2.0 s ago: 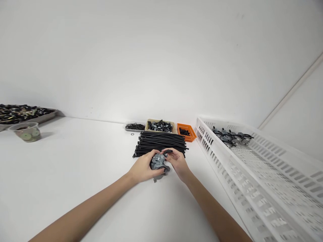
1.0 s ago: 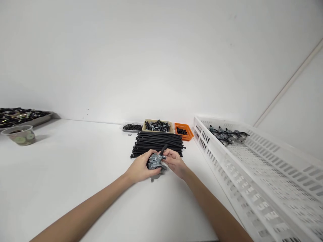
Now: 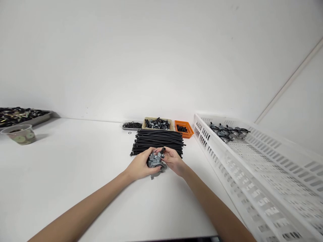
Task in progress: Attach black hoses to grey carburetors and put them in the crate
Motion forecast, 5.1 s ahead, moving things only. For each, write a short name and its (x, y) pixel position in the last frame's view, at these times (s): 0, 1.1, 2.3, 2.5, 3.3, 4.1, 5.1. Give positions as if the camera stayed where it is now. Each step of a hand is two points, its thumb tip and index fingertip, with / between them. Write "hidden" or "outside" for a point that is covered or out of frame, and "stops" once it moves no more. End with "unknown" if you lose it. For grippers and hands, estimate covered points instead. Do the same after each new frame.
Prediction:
grey carburetor: (155, 161) (155, 161) (155, 162) (155, 162) (155, 162) (155, 162) (159, 169)
left hand: (159, 167)/(160, 153) (159, 167)/(159, 154) (159, 166)/(160, 153) (159, 166)/(160, 153) (159, 166)/(160, 153) (159, 167)/(159, 154) (155, 160)/(159, 147)
right hand: (162, 157)/(159, 153) (159, 157)/(156, 152) (159, 155)/(159, 151) (161, 154)/(157, 152) (161, 153)/(158, 151) (160, 152)/(161, 150) (164, 149)/(161, 142)

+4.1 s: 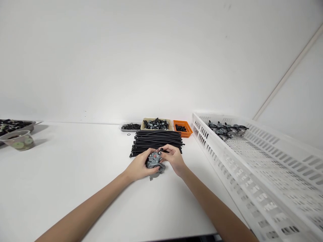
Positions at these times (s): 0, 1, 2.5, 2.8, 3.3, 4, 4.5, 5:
grey carburetor: (154, 162) (158, 169) (127, 143) (128, 143) (131, 145) (136, 148) (139, 150) (139, 152)
black hose: hidden hidden (176, 137) (168, 146) (180, 144) (177, 151) (187, 163) (184, 182)
left hand: (158, 167)/(158, 154) (154, 160)/(158, 148) (123, 135)/(124, 135) (124, 136)/(125, 135) (129, 138)/(128, 135) (135, 142)/(133, 138) (139, 145)/(136, 140) (139, 146)/(134, 142)
right hand: (159, 153)/(160, 150) (162, 149)/(159, 142) (176, 142)/(177, 132) (176, 143)/(176, 137) (178, 140)/(173, 142) (155, 151)/(155, 152) (150, 160)/(153, 161) (149, 161)/(153, 164)

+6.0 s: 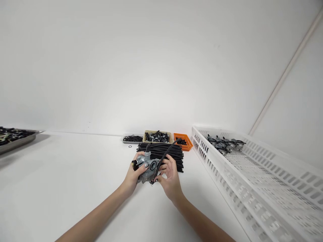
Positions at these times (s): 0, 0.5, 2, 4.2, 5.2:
grey carburetor: (147, 167) (148, 167) (150, 183) (147, 167) (149, 172)
black hose: (163, 157) (163, 155) (146, 164) (148, 169) (149, 173)
left hand: (148, 163)/(146, 155) (149, 164)/(146, 154) (148, 158)/(152, 168) (146, 158)/(143, 156) (147, 161)/(147, 160)
right hand: (153, 175)/(166, 155) (155, 174)/(164, 155) (152, 204)/(154, 157) (156, 173)/(161, 176) (153, 176)/(154, 162)

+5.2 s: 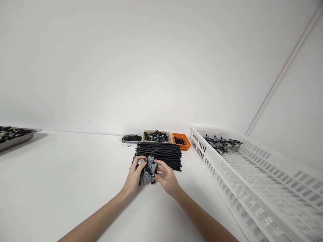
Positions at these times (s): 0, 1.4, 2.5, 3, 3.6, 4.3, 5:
grey carburetor: (148, 171) (176, 141) (225, 145) (224, 147) (226, 153) stops
black hose: (148, 172) (178, 143) hidden hidden hidden hidden hidden
left hand: (146, 160)/(146, 159) (146, 158)/(146, 149) (150, 169)/(151, 158) (152, 175)/(156, 163) (152, 173)/(157, 165) (142, 153)/(142, 154) (135, 151)/(136, 148)
right hand: (151, 175)/(153, 161) (172, 147)/(187, 139) (230, 151)/(226, 141) (227, 152)/(225, 140) (209, 130)/(207, 121) (158, 157)/(153, 156) (180, 145)/(176, 141)

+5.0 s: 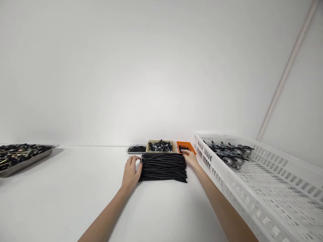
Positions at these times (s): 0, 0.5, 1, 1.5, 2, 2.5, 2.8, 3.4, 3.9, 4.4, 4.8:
black hose: (164, 153) (166, 151) (161, 142) (160, 145) (161, 155) hidden hidden hidden hidden hidden hidden
right hand: (184, 155)/(180, 151) (184, 145)/(184, 143) (182, 135)/(184, 135) (181, 143)/(182, 144) (181, 156)/(182, 157) (186, 161)/(186, 160) (187, 163)/(186, 161) (189, 163)/(188, 160) (188, 163)/(186, 160) stops

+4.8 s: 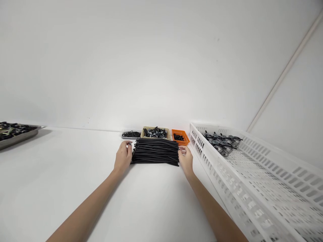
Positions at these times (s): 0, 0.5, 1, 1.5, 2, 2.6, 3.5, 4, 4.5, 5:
left hand: (130, 145)/(132, 143) (131, 145)/(132, 144) (132, 146)/(133, 144) (135, 148)/(135, 145) (136, 148)/(136, 146) (136, 148)/(136, 146) (137, 148)/(136, 146) (137, 148)/(136, 146) (136, 148)/(136, 146) (140, 149)/(140, 146)
right hand: (180, 150)/(179, 147) (181, 151)/(179, 148) (181, 151)/(180, 148) (180, 151)/(179, 147) (174, 157)/(173, 146) (177, 153)/(176, 149) (182, 157)/(180, 151) (180, 155)/(179, 151) (175, 155)/(173, 153) (178, 151)/(174, 150)

